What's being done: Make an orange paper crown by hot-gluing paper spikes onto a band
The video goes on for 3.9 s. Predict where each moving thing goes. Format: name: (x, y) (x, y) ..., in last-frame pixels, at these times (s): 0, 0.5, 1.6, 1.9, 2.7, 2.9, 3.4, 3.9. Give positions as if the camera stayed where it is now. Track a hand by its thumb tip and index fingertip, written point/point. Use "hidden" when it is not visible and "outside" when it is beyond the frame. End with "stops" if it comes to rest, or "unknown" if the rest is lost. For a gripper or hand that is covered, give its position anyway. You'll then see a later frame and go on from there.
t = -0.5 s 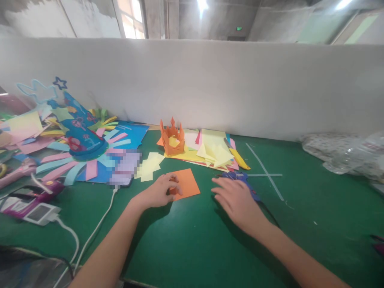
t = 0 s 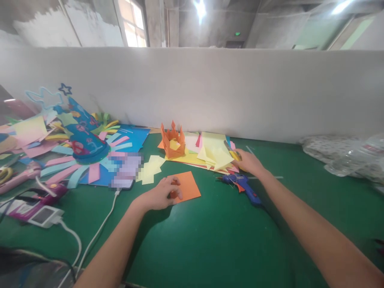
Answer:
yellow utility knife: (234, 154) (239, 182) (211, 210) (209, 208) (208, 205) (204, 201) (207, 205) (207, 205)
left hand: (176, 202)/(181, 201) (185, 200)/(184, 186) (185, 212)/(189, 187) (183, 195)/(184, 189) (172, 185)/(174, 189) (169, 184)/(172, 187) (170, 184)/(172, 188) (171, 187)/(177, 192)
right hand: (233, 160)/(234, 150) (243, 176)/(233, 169) (217, 212)/(206, 205) (215, 209)/(203, 204) (213, 204)/(214, 208) (211, 201)/(198, 198) (214, 206)/(203, 204) (214, 207)/(202, 204)

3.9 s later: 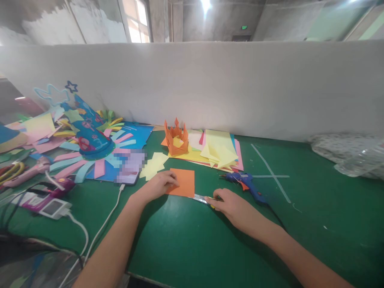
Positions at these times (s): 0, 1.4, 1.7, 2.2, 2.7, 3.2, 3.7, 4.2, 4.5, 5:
orange folded paper: (181, 182) (181, 183) (181, 183) (182, 183) (183, 184) (184, 184) (184, 186) (184, 190) (181, 185) (181, 181)
yellow utility knife: (210, 202) (198, 206) (193, 205) (195, 207) (255, 155) (250, 161) stops
larger orange paper sheet: hidden hidden hidden hidden hidden hidden hidden (208, 137) (218, 131) (215, 138)
left hand: (174, 184)/(180, 189) (170, 186)/(180, 189) (169, 186)/(179, 189) (177, 188)/(181, 187) (184, 199)/(186, 188) (187, 197)/(191, 186) (186, 196)/(188, 189) (186, 196)/(188, 178) (186, 183)/(182, 187) (185, 174)/(184, 173)
right hand: (217, 204)/(205, 201) (201, 208)/(191, 202) (194, 207)/(185, 201) (203, 209)/(192, 207) (255, 154)/(251, 147) (202, 187)/(191, 175) (196, 185)/(188, 174) (222, 141)/(220, 139) (226, 136)/(224, 133) (191, 191)/(193, 186)

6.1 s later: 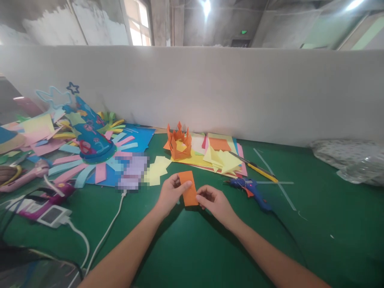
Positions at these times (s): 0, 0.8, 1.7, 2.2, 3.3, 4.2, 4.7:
orange folded paper: (188, 189) (193, 193) (193, 182) (193, 184) (193, 185) (193, 191) (190, 186)
left hand: (192, 182)/(189, 178) (192, 182)/(189, 182) (199, 190)/(198, 182) (194, 182)/(195, 183) (193, 182)/(195, 189) (193, 181)/(194, 187) (193, 183)/(190, 179)
right hand: (196, 196)/(197, 196) (203, 200)/(198, 196) (200, 191)/(203, 197) (198, 197)/(198, 193) (198, 194)/(197, 196) (197, 195)/(199, 200) (192, 207)/(194, 192)

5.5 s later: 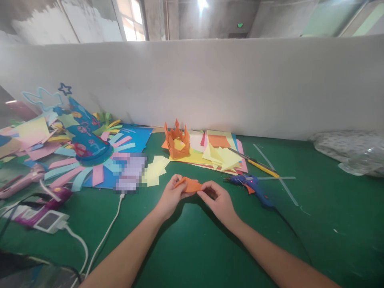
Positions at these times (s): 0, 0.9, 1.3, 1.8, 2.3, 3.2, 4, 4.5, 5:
orange folded paper: (190, 186) (191, 192) (195, 198) (195, 198) (195, 201) (194, 202) (197, 204) (194, 209) (204, 198)
left hand: (189, 180)/(183, 184) (196, 189)/(191, 186) (195, 197)/(199, 193) (198, 192)/(191, 184) (197, 191)/(194, 186) (197, 193)/(193, 189) (197, 193)/(195, 195) (191, 198)/(193, 199) (184, 188)/(184, 188)
right hand: (199, 191)/(201, 192) (201, 191)/(199, 192) (200, 192)/(200, 191) (204, 189)/(200, 188) (200, 188)/(201, 193) (199, 190)/(197, 195) (200, 192)/(199, 196) (201, 199)/(201, 202) (210, 192)/(212, 194)

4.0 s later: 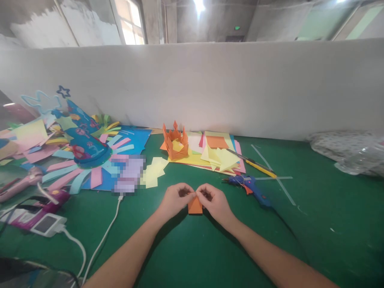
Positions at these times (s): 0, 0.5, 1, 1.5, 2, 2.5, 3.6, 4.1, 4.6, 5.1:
orange folded paper: (195, 205) (192, 210) (202, 199) (190, 195) (182, 193) stops
yellow utility knife: (253, 165) (253, 165) (253, 165) (253, 165) (252, 160) (248, 156) (209, 205) (202, 199) stops
left hand: (195, 194)/(193, 196) (190, 200)/(191, 200) (182, 189)/(182, 189) (189, 189)/(181, 188) (178, 189)/(184, 191) (181, 194)/(184, 188) (172, 190)/(184, 187) (170, 196)/(177, 204) stops
right hand: (198, 193)/(198, 198) (199, 200)/(200, 203) (208, 193)/(210, 195) (212, 188)/(212, 190) (248, 162)/(246, 158) (255, 159)/(245, 152) (217, 210)/(204, 205) (208, 205)/(197, 197) (207, 201)/(196, 193) (210, 204)/(199, 197)

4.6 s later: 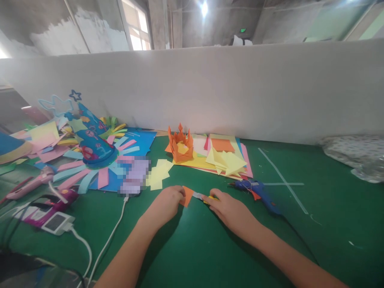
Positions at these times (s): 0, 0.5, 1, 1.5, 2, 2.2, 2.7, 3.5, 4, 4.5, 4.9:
orange folded paper: (187, 196) (187, 197) (189, 194) (188, 194) (189, 195) (188, 196) (188, 197) (190, 187) (189, 190) (198, 195) (198, 196)
yellow utility knife: (209, 200) (210, 202) (211, 201) (210, 201) (213, 197) (215, 194) (255, 164) stops
left hand: (174, 203)/(183, 208) (175, 201)/(184, 206) (188, 201)/(185, 209) (186, 202)/(186, 209) (188, 203)/(186, 208) (191, 206)/(190, 195) (193, 205)/(190, 192) (193, 186)/(195, 186) (192, 188)/(187, 172) (172, 182)/(177, 172) (170, 181)/(175, 177)
right hand: (212, 205)/(202, 197) (216, 209)/(204, 201) (219, 207)/(205, 200) (215, 208)/(202, 197) (218, 204)/(207, 194) (219, 202)/(209, 192) (259, 168)/(256, 161) (194, 196)/(203, 191) (194, 197)/(201, 190) (204, 199)/(195, 189) (200, 194)/(194, 195)

